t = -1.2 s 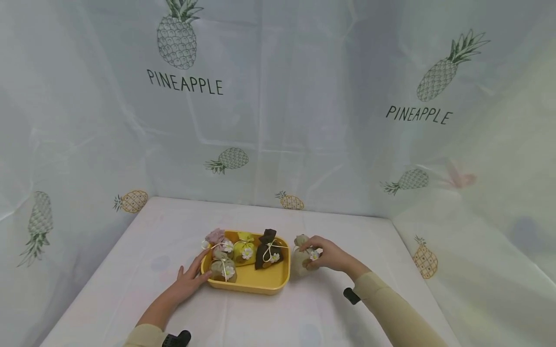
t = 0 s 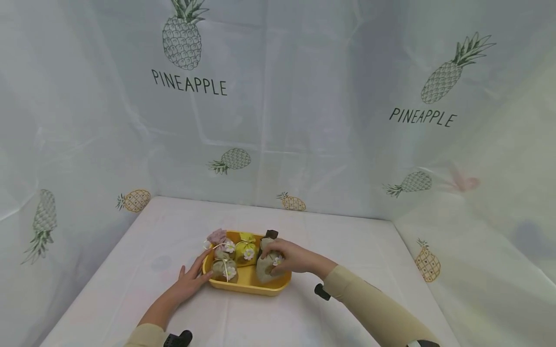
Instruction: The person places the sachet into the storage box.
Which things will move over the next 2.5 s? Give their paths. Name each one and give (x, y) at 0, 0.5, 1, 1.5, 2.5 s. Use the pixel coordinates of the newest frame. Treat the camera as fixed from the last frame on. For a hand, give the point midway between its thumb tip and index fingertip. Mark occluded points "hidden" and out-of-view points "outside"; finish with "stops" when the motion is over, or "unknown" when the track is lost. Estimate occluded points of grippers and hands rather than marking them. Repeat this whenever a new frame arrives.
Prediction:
grey-green fabric sachet: (268, 263) (254, 264) (249, 269) stops
right hand: (266, 271) (255, 272) (250, 275) (248, 275) (246, 281)

